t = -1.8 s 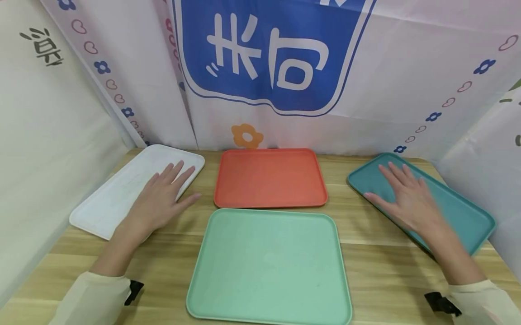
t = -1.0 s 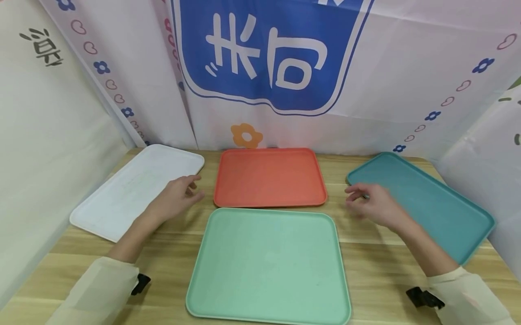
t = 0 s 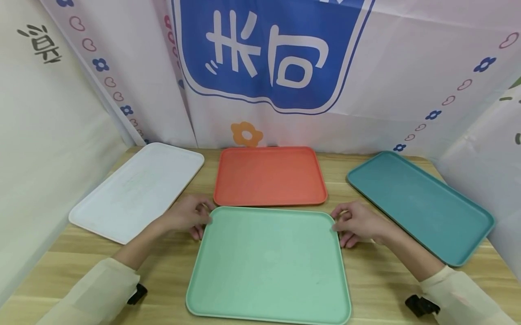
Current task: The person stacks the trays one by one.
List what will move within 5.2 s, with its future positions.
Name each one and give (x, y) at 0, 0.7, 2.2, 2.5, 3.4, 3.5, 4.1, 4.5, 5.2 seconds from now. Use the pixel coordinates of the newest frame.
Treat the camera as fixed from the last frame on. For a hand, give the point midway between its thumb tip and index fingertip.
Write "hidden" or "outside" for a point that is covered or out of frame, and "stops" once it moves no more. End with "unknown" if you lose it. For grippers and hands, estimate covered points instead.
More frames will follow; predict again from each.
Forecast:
left hand: (207, 216) (207, 215) (207, 174) (208, 172) (204, 169) (205, 168) (207, 166) (212, 169) (212, 170)
right hand: (323, 224) (322, 223) (328, 170) (326, 166) (316, 163) (316, 163) (314, 164) (314, 167) (314, 169)

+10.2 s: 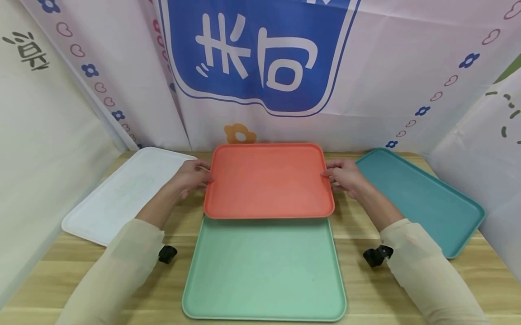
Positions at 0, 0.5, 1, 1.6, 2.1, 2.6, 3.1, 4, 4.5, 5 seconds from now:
red plastic tray: (269, 181) (266, 181) (267, 183) (268, 189) (269, 192) (269, 193) (269, 192) (270, 204) (270, 209) (268, 212)
left hand: (207, 175) (205, 175) (205, 175) (207, 178) (207, 180) (207, 181) (208, 178) (207, 188) stops
right hand: (315, 169) (314, 170) (315, 171) (318, 176) (318, 180) (318, 181) (319, 180) (320, 189) (319, 193) (318, 195)

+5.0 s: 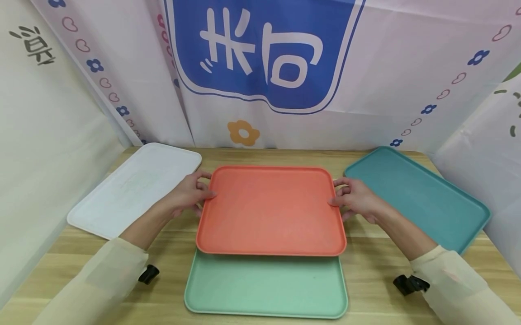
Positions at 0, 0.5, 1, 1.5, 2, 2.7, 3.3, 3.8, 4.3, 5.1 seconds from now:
red plastic tray: (271, 209) (272, 214) (272, 218) (272, 222) (271, 225) (270, 232) (269, 235) (268, 236) (269, 238) (267, 245)
left hand: (208, 186) (209, 188) (208, 192) (208, 194) (206, 198) (206, 203) (205, 208) (203, 216) (202, 218) (200, 222)
right hand: (321, 193) (322, 195) (324, 197) (324, 200) (323, 203) (322, 208) (321, 212) (321, 218) (322, 220) (323, 226)

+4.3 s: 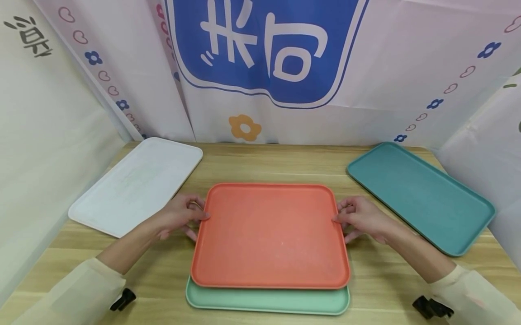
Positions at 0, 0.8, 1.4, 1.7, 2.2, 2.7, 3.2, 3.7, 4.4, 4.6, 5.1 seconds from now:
red plastic tray: (271, 235) (269, 242) (269, 244) (269, 248) (269, 251) stops
left hand: (203, 214) (201, 218) (200, 221) (200, 221) (199, 223) (198, 223) (199, 224) (198, 223) (192, 209) (189, 203) (180, 193)
right hand: (325, 217) (325, 223) (325, 225) (325, 225) (324, 228) (324, 228) (324, 228) (325, 218) (305, 205) (298, 204) (284, 201)

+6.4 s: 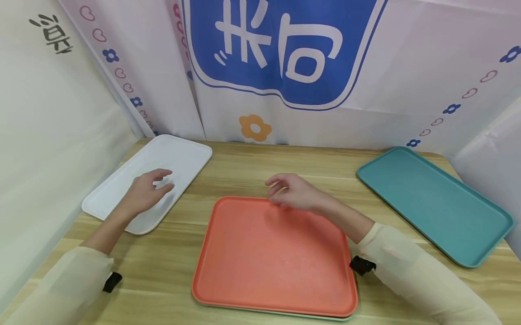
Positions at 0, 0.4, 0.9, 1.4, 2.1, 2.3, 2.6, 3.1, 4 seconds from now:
left hand: (167, 177) (164, 175) (148, 173) (139, 170) (131, 169) (128, 169) (125, 169) stops
right hand: (261, 192) (250, 189) (241, 185) (230, 186) (220, 182) (217, 180) (214, 179) (205, 184) (190, 183)

